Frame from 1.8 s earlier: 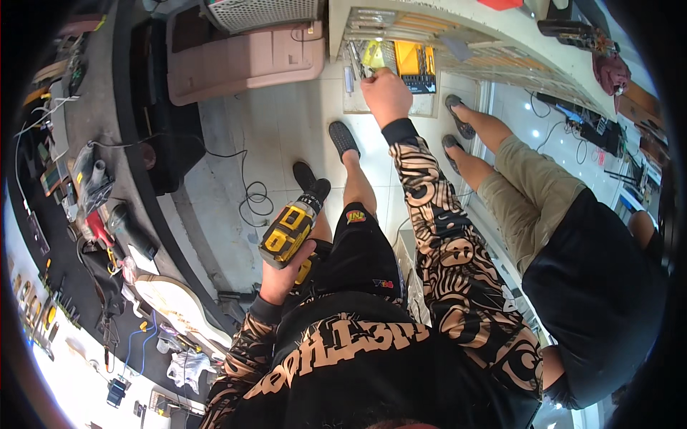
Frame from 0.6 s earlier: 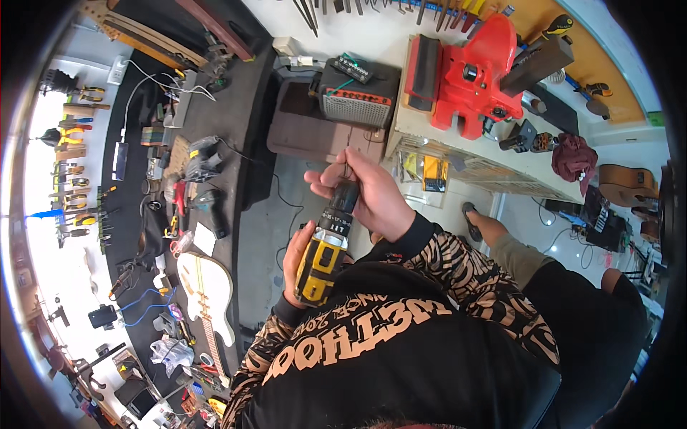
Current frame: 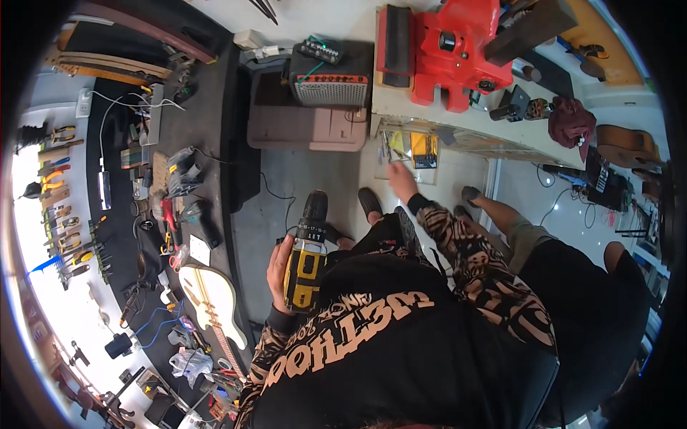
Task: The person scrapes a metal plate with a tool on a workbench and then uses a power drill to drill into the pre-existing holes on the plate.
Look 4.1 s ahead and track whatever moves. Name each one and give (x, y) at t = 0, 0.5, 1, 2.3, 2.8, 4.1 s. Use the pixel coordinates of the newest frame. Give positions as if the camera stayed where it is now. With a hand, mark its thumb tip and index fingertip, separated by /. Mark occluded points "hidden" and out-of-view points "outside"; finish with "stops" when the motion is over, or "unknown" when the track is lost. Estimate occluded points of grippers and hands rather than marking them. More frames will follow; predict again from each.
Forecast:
yellow and black cordless drill: (307, 263) (309, 271) (310, 271) (267, 340) (246, 370) (237, 362)
brass-colored twist drill bit: hidden hidden hidden (171, 346) (177, 370) (159, 365)
left hand: (311, 262)/(284, 236) (320, 272)/(288, 245) (322, 270)/(292, 245) (264, 326)/(233, 328) (240, 353)/(224, 366) (226, 349)/(215, 356)
right hand: (387, 164)/(388, 167) (395, 165)/(395, 162) (393, 155)/(392, 153) (170, 342)/(191, 362) (176, 370)/(195, 377) (160, 367)/(178, 372)

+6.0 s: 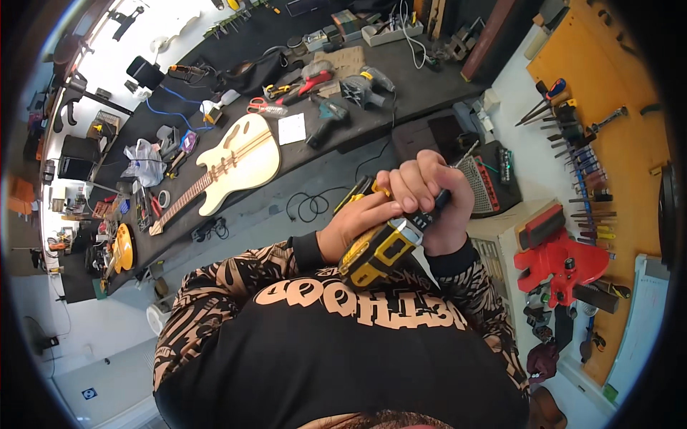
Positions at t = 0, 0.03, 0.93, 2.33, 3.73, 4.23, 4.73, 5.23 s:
yellow and black cordless drill: (389, 242) (385, 241) (212, 175) (298, 344) (287, 379) (291, 376) stops
metal plate with holes: (291, 129) (291, 129) (294, 136) (380, 414) (362, 424) (366, 422) (370, 421) (371, 420)
brass-colored twist drill bit: (468, 151) (464, 149) (232, 124) (382, 395) outside outside stops
left hand: (392, 241)/(404, 206) (391, 240)/(400, 203) (226, 181)/(204, 159) (296, 337)/(332, 342) (288, 371)/(323, 400) (293, 368)/(328, 395) (291, 370)/(333, 396) (296, 371)/(334, 397)
right hand: (443, 167)/(441, 193) (438, 162)/(437, 189) (289, 139)/(312, 112) (384, 427)/(394, 423) outside outside (363, 428)/outside (364, 425)/outside

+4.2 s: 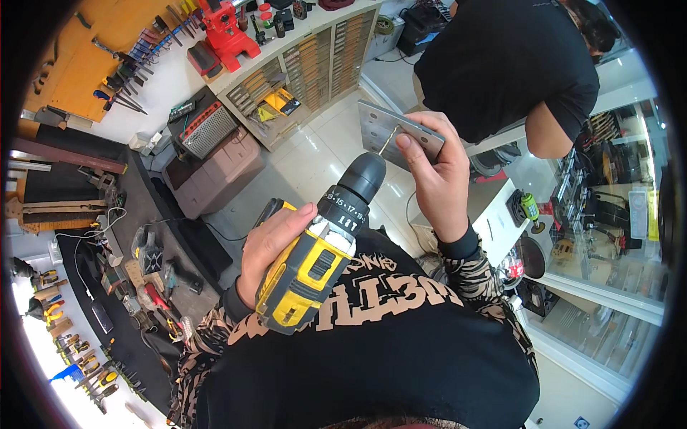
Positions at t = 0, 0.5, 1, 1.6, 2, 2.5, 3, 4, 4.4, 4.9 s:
metal plate with holes: (397, 136) (394, 132) (393, 132) (393, 134) (387, 131) (378, 167) (380, 194) (389, 161) stops
brass-colored twist drill bit: (388, 142) (385, 137) (385, 137) (385, 137) (382, 136) (374, 129) (382, 147) (405, 170) stops
left hand: (322, 256)/(308, 205) (325, 259)/(309, 197) (324, 252)/(311, 196) (322, 252)/(309, 196) (324, 249)/(307, 196) (312, 251)/(290, 201) (309, 252)/(298, 201) (328, 262)/(327, 207) stops
right hand: (399, 139)/(406, 121) (396, 135)/(401, 118) (395, 135)/(410, 116) (392, 137)/(406, 119) (384, 143)/(401, 124) (381, 152)/(388, 146) (379, 199)/(380, 184) (404, 166)/(413, 149) (402, 169)/(415, 148) (402, 170)/(420, 146)

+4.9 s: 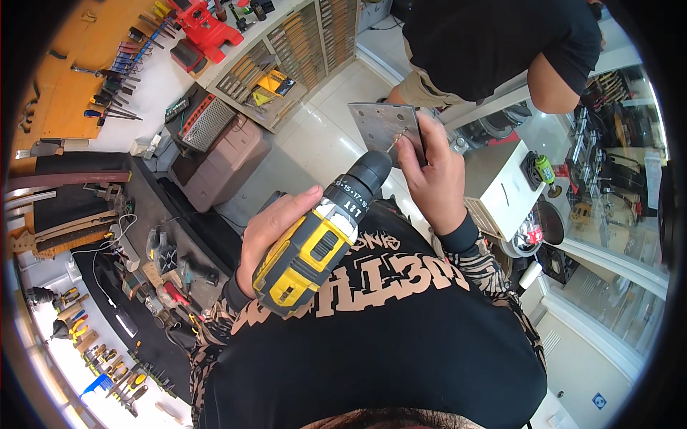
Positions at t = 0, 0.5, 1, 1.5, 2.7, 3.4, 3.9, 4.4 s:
yellow and black cordless drill: (315, 241) (314, 243) (315, 236) (312, 240) (229, 269) (244, 313) (238, 327) (240, 323)
metal plate with holes: (386, 131) (385, 131) (370, 135) (396, 130) (271, 152) (219, 210) (217, 231) (219, 225)
brass-colored twist drill bit: (393, 145) (392, 144) (385, 142) (384, 137) (246, 164) (208, 219) (204, 241) (208, 238)
left hand: (325, 248)/(315, 188) (326, 247)/(314, 189) (324, 240)/(315, 183) (323, 248)/(309, 191) (237, 273)/(207, 231) (257, 312)/(212, 290) (253, 326)/(207, 307) (251, 322)/(209, 301)
right hand: (397, 140)/(414, 113) (396, 141)/(410, 114) (383, 150)/(393, 117) (407, 127)/(416, 109) (280, 150)/(286, 128) (222, 203)/(212, 182) (221, 225)/(209, 202) (226, 221)/(212, 202)

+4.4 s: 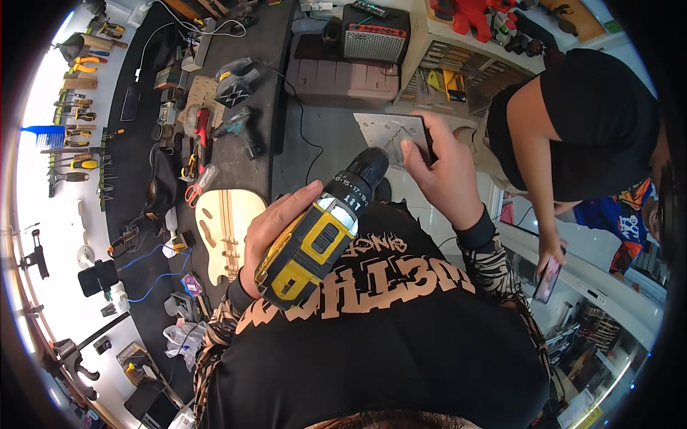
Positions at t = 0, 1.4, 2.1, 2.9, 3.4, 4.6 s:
yellow and black cordless drill: (317, 235) (311, 219) (313, 220) (300, 216) (319, 224) (324, 223)
metal plate with holes: (393, 137) (376, 136) (386, 130) (388, 166) (412, 155) (412, 144)
brass-colored twist drill bit: (392, 138) (378, 133) (382, 128) (372, 120) (400, 138) (403, 139)
left hand: (324, 243)/(311, 183) (317, 227)/(307, 168) (318, 234)/(308, 173) (307, 219)/(283, 165) (326, 231)/(316, 172) (329, 237)/(325, 174)
right hand: (406, 144)/(412, 117) (389, 146)/(389, 115) (398, 134)/(401, 105) (406, 177)/(405, 166) (420, 143)/(424, 136) (418, 141)/(424, 124)

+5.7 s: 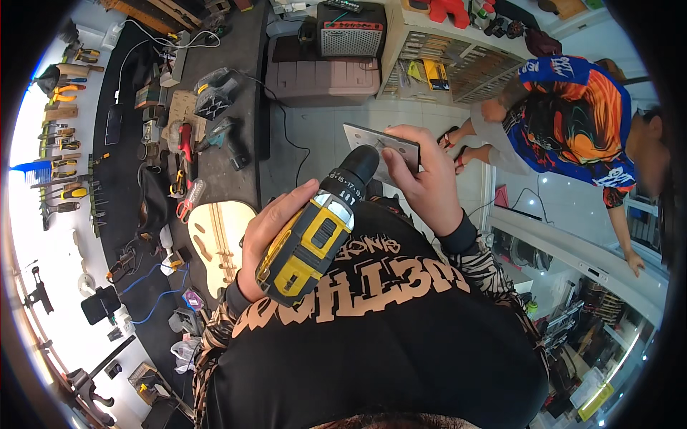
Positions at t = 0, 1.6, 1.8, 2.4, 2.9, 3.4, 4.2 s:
yellow and black cordless drill: (313, 232) (297, 231) (303, 231) (306, 233) (309, 234) (314, 233) (313, 251)
metal plate with holes: (382, 149) (392, 152) (399, 148) (404, 139) (406, 142) (407, 142) (403, 163)
brass-colored twist drill bit: (378, 144) (364, 121) (374, 125) (376, 129) (378, 131) (381, 136) (376, 160)
left hand: (319, 242)/(307, 181) (276, 220)/(274, 181) (301, 242)/(291, 184) (313, 241)/(297, 184) (315, 237)/(298, 180) (321, 239)/(309, 182) (320, 256)/(308, 200)
right hand: (386, 151)/(392, 129) (401, 165)/(409, 140) (411, 133)/(413, 123) (413, 128)/(409, 111) (414, 133)/(410, 113) (415, 136)/(411, 116) (411, 160)/(406, 139)

